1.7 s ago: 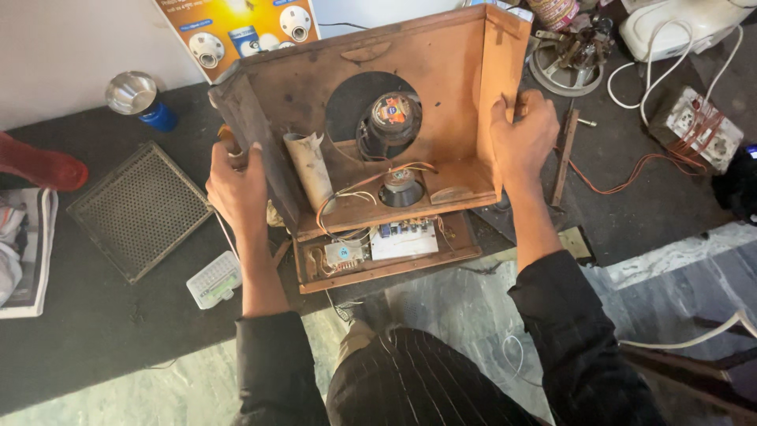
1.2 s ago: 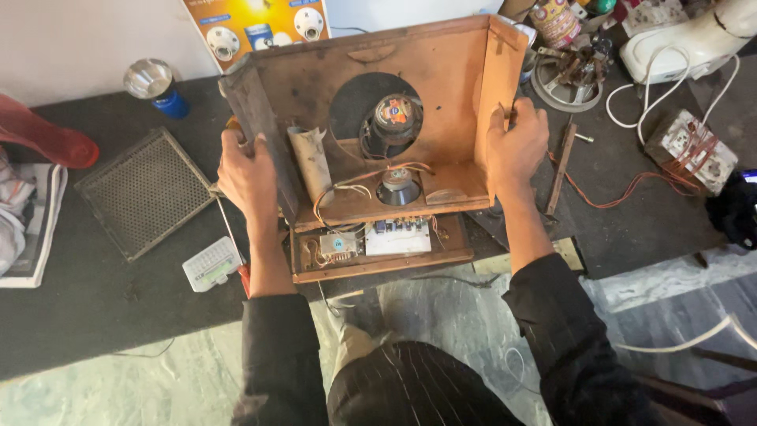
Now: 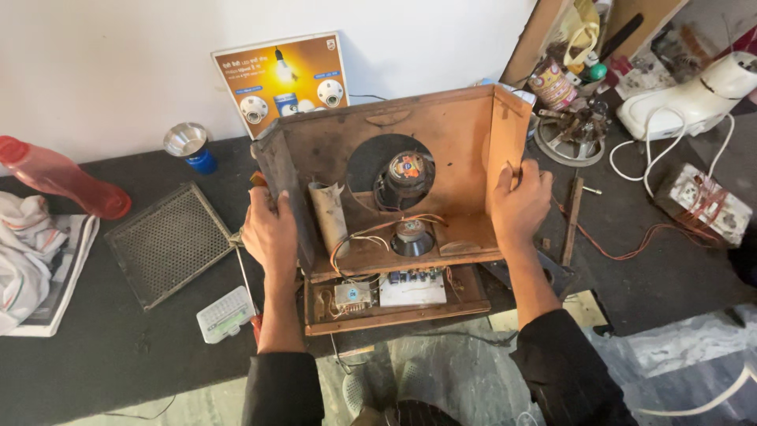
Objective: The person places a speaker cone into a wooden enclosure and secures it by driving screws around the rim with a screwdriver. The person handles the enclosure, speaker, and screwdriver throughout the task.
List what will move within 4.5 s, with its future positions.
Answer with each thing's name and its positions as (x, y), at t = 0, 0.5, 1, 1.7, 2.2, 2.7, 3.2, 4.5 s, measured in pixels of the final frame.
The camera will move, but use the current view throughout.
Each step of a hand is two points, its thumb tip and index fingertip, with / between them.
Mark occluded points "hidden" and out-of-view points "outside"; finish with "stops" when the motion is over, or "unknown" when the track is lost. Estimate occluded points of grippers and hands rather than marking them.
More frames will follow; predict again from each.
wooden speaker enclosure: (393, 199) (394, 198) (396, 197) (396, 199) (394, 199) (391, 194) (392, 190) (399, 181)
left hand: (283, 196)/(268, 198) (284, 193)/(269, 195) (286, 193)/(273, 198) (288, 197)/(273, 201) (277, 193)/(265, 206) (280, 186)/(268, 197) (281, 173)/(269, 190) (255, 142)/(272, 170)
right hand: (507, 168)/(518, 169) (508, 166)/(521, 166) (508, 168)/(522, 166) (508, 173)/(523, 167) (541, 178)/(525, 178) (529, 151)/(514, 163) (542, 132)/(511, 145) (542, 111)/(519, 116)

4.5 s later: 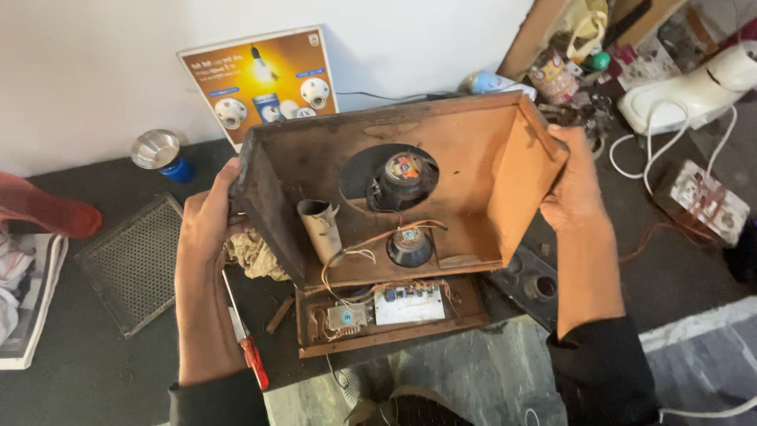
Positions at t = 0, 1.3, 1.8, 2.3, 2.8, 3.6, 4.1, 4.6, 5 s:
wooden speaker enclosure: (396, 204) (389, 228) (389, 233) (389, 237) (394, 237) (397, 256) (390, 268) (382, 287) (377, 301)
left hand: (230, 162)/(252, 189) (219, 254)/(241, 257) (219, 241)/(243, 250) (201, 213)/(241, 249) (219, 194)/(255, 222) (215, 219)/(238, 262) (202, 262)/(221, 309) (200, 307)/(219, 335) (196, 328)/(230, 331)
right hand: (560, 126)/(532, 128) (555, 206)/(535, 193) (546, 207)/(533, 194) (561, 194)/(543, 189) (555, 161)/(535, 186) (561, 193)/(549, 209) (564, 249)/(550, 267) (562, 320)/(547, 295) (550, 336)/(538, 309)

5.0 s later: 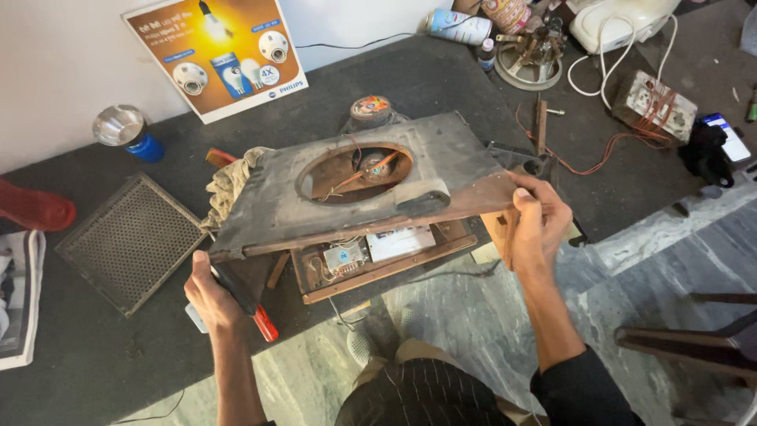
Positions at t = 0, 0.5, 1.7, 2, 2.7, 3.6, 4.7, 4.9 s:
wooden speaker enclosure: (364, 199) (367, 197) (372, 195) (378, 200) (382, 202) (374, 194) (368, 190) (367, 191)
left hand: (195, 255)/(229, 261) (202, 251)/(228, 248) (208, 236)/(229, 223) (231, 261)/(253, 249) (250, 228)/(273, 234) (270, 235)/(264, 218) (282, 243)/(269, 228) (281, 244)/(269, 226)
right hand: (521, 194)/(509, 177) (523, 200)/(511, 185) (524, 190)/(518, 178) (531, 217)/(517, 196) (504, 191)/(496, 188) (484, 186)/(484, 170) (476, 183)/(474, 168) (475, 183)/(472, 167)

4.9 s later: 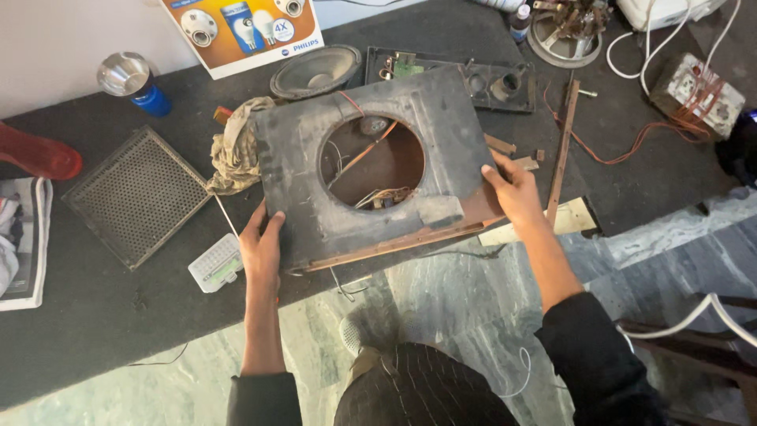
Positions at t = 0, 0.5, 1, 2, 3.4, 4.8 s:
round gray speaker cone: (316, 72) (316, 72) (316, 72) (316, 72) (300, 52) (305, 34)
left hand: (279, 217)/(269, 198) (278, 213)/(265, 195) (285, 211)/(270, 195) (272, 181)/(251, 164) (266, 70)/(261, 79) (261, 58)/(253, 56)
right hand: (484, 171)/(484, 153) (485, 174)/(491, 156) (488, 178)/(491, 158) (447, 147)/(446, 126) (334, 49)/(348, 52) (350, 58)/(365, 49)

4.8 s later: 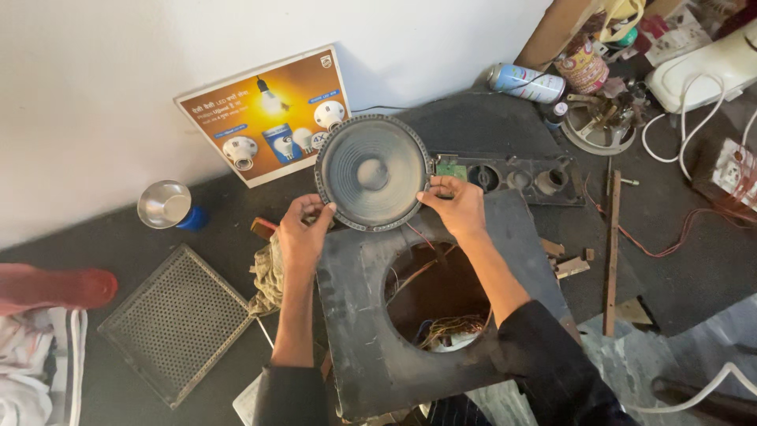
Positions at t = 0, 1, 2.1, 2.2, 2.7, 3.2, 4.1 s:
round gray speaker cone: (373, 173) (424, 216) (431, 284) (434, 290) stops
left hand: (331, 205)/(321, 199) (377, 262)/(364, 248) (407, 342)/(387, 336) (415, 347)/(398, 343) (411, 350)/(404, 357) (388, 305)/(379, 303) (391, 304)/(378, 301)
right hand: (420, 195)/(432, 181) (483, 251)/(490, 237) (492, 286)/(495, 270) (492, 284)/(498, 269) (493, 284)/(497, 271) (494, 285)/(501, 276) (491, 288)/(502, 278)

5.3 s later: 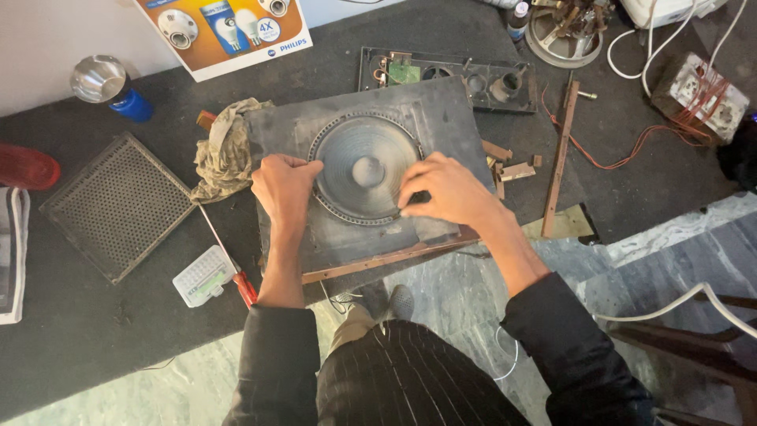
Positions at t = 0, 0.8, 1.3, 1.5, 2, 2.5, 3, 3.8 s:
left hand: (317, 165)/(302, 166) (319, 167)/(303, 168) (315, 169)/(303, 171) (311, 167)/(302, 169) (313, 175)/(304, 181) (315, 186)/(307, 193) stops
right hand: (406, 216)/(404, 206) (417, 170)/(434, 172) (418, 168)/(431, 167) (415, 169)/(431, 171) (420, 164)/(431, 167) (418, 156)/(428, 157) stops

